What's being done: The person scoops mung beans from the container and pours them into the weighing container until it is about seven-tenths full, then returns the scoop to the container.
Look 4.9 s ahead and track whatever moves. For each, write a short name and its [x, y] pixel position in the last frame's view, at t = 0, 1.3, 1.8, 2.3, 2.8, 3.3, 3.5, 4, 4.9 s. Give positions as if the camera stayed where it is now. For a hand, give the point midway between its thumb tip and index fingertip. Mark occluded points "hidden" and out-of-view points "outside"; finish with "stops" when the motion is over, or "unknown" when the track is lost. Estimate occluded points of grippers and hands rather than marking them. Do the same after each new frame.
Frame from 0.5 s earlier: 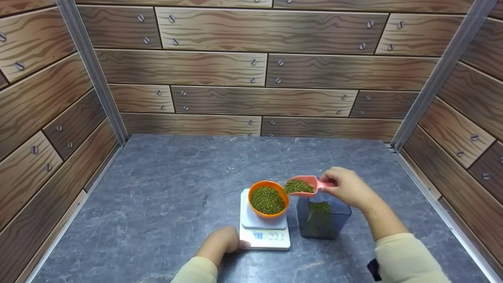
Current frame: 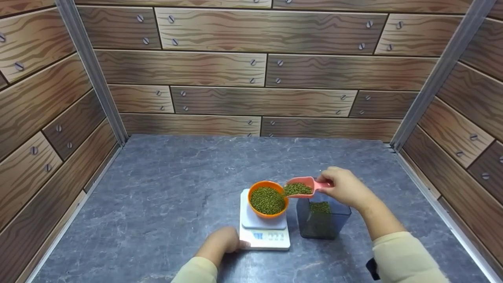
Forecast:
pink plastic scoop: [305, 187] [286, 191] [283, 186] [293, 178] [326, 183] [323, 204] [322, 206] [319, 211] [324, 205]
right hand: [322, 191] [303, 193] [299, 189] [311, 181] [344, 183] [338, 201] [336, 204] [331, 210] [338, 206]

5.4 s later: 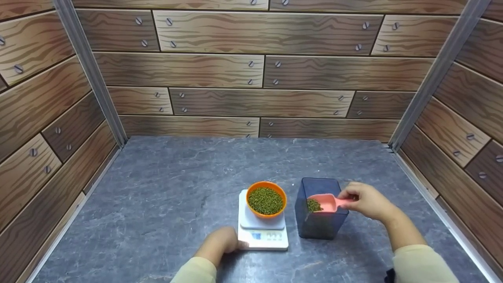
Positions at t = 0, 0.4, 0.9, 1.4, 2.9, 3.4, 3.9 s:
pink plastic scoop: [328, 203] [331, 203] [334, 202] [328, 194] [280, 187] [279, 184] [300, 176]
right hand: [342, 206] [346, 206] [353, 205] [347, 198] [296, 190] [295, 185] [320, 179]

